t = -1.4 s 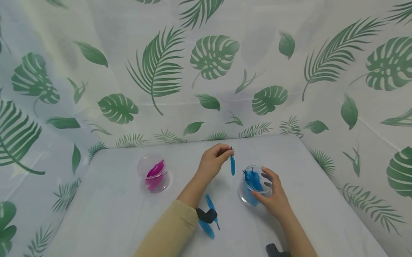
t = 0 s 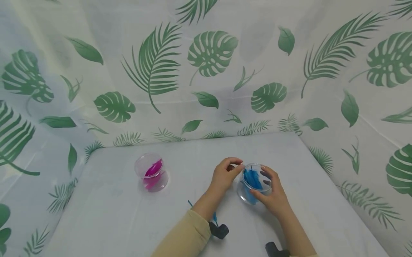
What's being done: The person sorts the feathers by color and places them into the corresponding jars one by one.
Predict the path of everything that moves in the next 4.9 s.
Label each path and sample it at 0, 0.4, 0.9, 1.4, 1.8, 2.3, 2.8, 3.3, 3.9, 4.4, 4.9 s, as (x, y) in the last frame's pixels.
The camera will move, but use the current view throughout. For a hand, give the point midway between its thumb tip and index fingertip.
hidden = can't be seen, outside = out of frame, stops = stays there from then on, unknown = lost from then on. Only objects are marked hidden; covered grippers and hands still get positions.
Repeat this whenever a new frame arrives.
blue feather: (214, 215) (214, 215) (214, 215) (211, 212) (214, 209) (213, 207) (218, 188) (251, 177) (254, 180) hidden hidden
left hand: (249, 162) (222, 159) (217, 191) (217, 198) (215, 198) (215, 195) (218, 178) (247, 164) (254, 169) (253, 167) (214, 168)

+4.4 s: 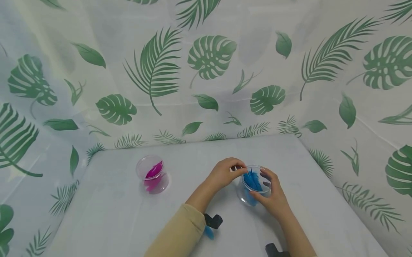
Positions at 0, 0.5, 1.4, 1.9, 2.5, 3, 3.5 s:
blue feather: (209, 232) (209, 232) (209, 232) (197, 224) (202, 212) (218, 194) (254, 176)
left hand: (252, 168) (213, 169) (198, 199) (201, 204) (198, 202) (207, 186) (234, 166)

